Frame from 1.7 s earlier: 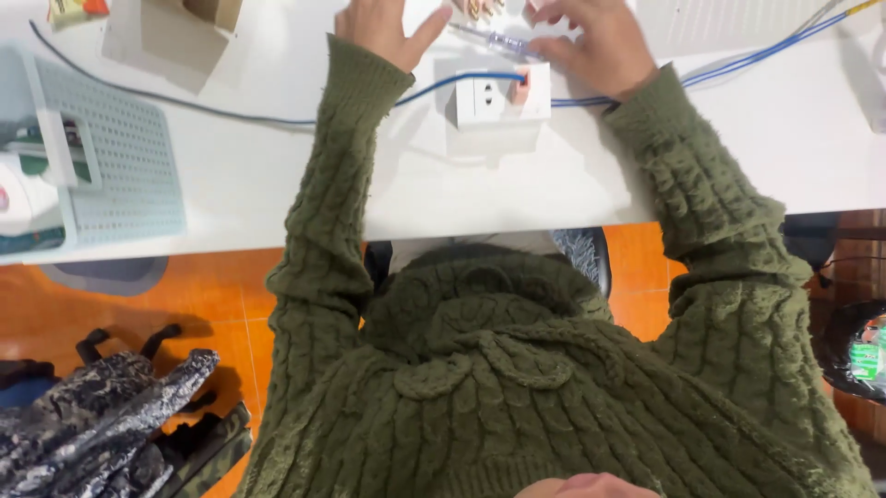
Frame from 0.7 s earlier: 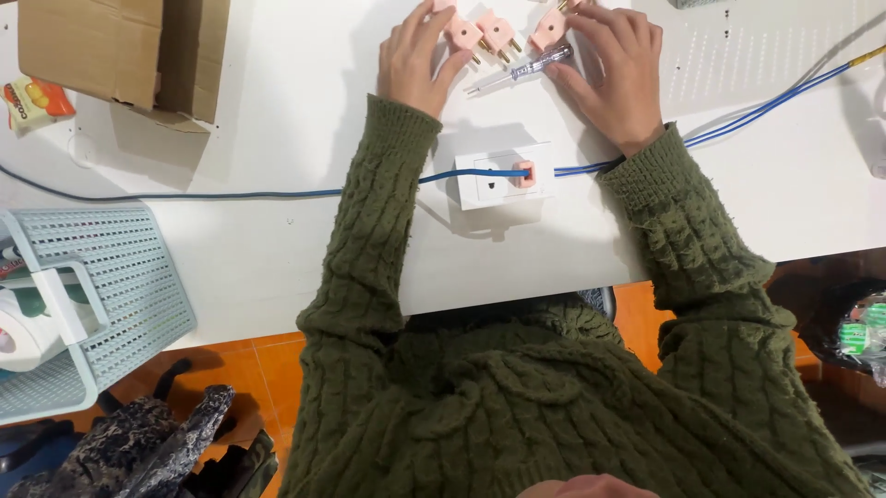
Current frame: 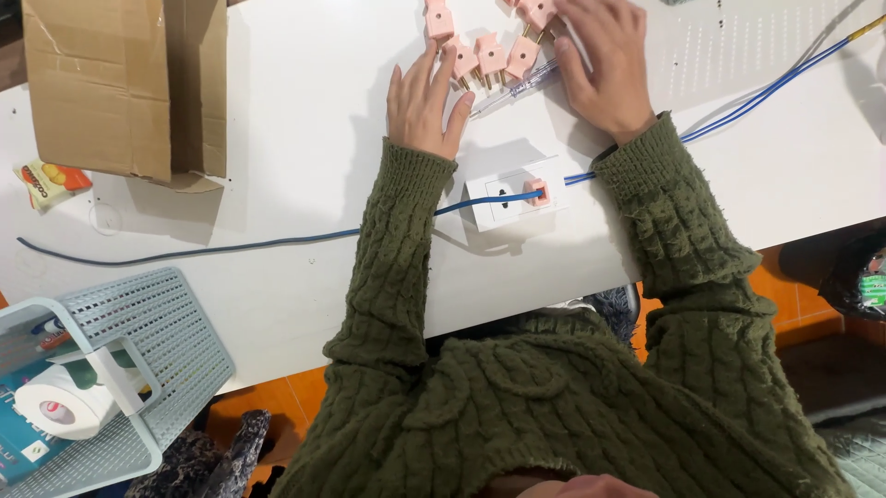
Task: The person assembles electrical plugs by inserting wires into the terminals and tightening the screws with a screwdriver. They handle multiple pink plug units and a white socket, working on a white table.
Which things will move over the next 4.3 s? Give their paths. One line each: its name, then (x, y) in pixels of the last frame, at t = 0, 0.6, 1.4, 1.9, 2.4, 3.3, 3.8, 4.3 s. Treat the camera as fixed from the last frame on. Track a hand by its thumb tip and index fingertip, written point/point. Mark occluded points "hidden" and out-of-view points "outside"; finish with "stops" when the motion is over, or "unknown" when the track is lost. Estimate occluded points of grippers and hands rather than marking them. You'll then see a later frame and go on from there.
pink plug: (462, 59) (461, 59) (461, 60) (454, 57) (451, 61) (446, 68) (447, 64) (458, 64)
pink plug: (522, 57) (522, 57) (514, 76) stops
pink plug: (539, 11) (528, 15) (510, 33) hidden hidden hidden hidden hidden
left hand: (466, 94)/(451, 49) (475, 87)/(451, 39) (479, 92)/(456, 48) (472, 49)/(446, 3) unknown
right hand: (564, 38)/(556, 1) (557, 46)/(545, 13) (520, 77)/(535, 53) (529, 66)/(528, 34) (533, 63)/(523, 40) (535, 68)/(529, 43) stops

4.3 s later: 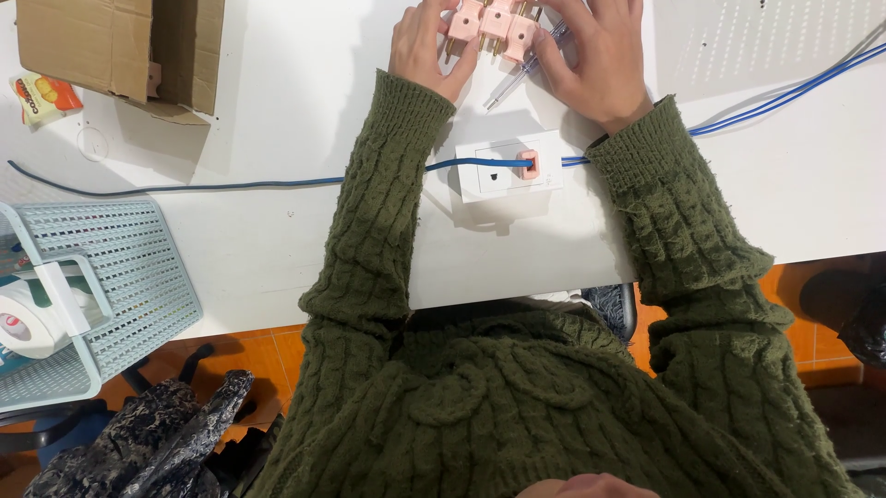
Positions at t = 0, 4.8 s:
left hand: (470, 40)/(460, 8) (496, 36)/(486, 25)
right hand: (544, 30)/(542, 2) (541, 28)/(555, 29)

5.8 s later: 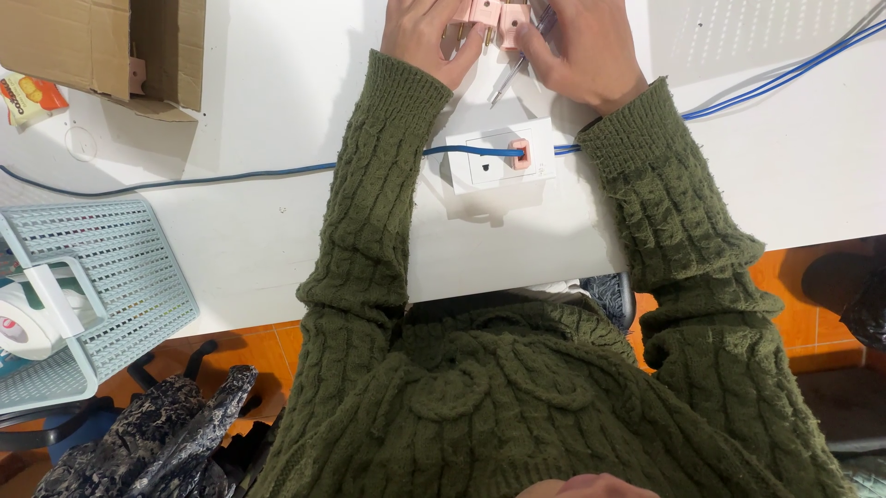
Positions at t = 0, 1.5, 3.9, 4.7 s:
clear tester screwdriver: (516, 65) (522, 62) (487, 100) (487, 100)
left hand: (477, 20)/(473, 10) (473, 22)/(477, 10) (494, 183)/(480, 119) (495, 184)/(467, 134)
right hand: (529, 27)/(535, 5) (527, 30)/(537, 3) (523, 149)/(514, 108) (508, 165)/(507, 140)

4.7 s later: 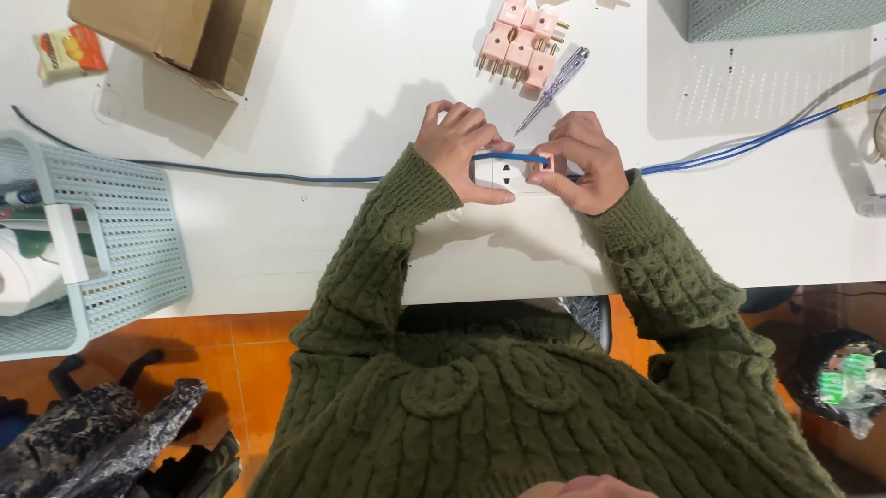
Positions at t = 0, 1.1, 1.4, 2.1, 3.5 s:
clear tester screwdriver: (555, 86) (603, 85) (558, 170) hidden (532, 93)
white socket box: (518, 173) (522, 176) (527, 173) hidden (643, 57)
pink plug with blue cable: (543, 163) (481, 114) (474, 101) (485, 108) (483, 141)
left hand: (512, 199)/(491, 152) (441, 134)/(435, 119) (438, 121)/(435, 113) (446, 113)/(451, 117) (482, 148)/(485, 137)
right hand: (533, 178)/(532, 157) (599, 87)/(595, 83) (535, 202)/(559, 140) unknown

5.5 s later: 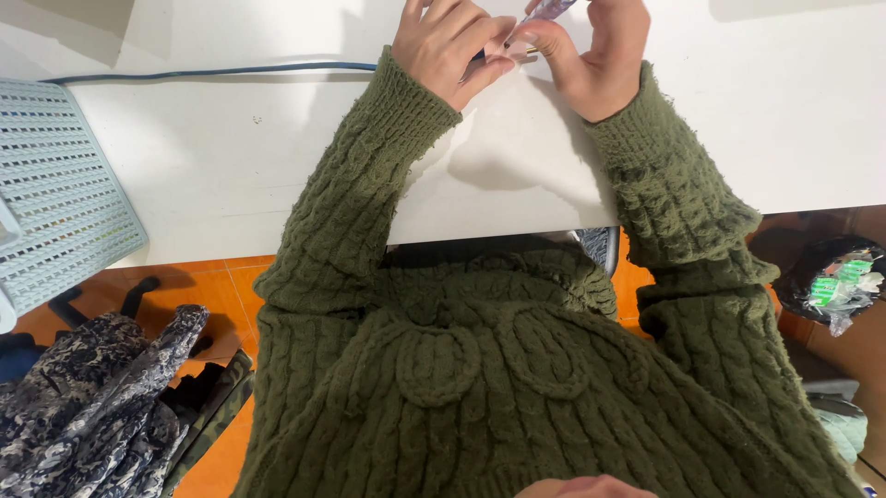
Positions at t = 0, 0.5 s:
pink plug with blue cable: (501, 51) (518, 45)
left hand: (514, 54)/(502, 36) (507, 56)/(488, 7)

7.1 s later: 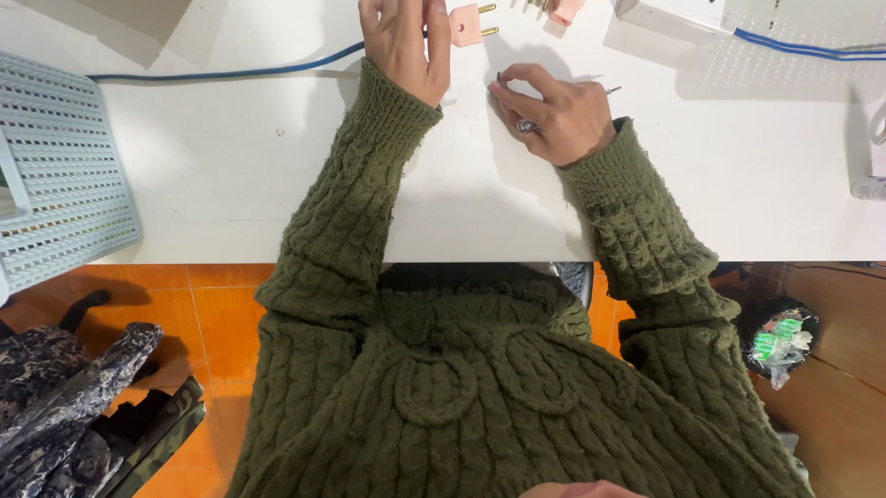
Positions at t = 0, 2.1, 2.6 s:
pink plug with blue cable: (464, 26) (502, 108) (500, 107)
left hand: (428, 1)/(443, 6) (510, 110)/(503, 97) (507, 109)/(500, 100)

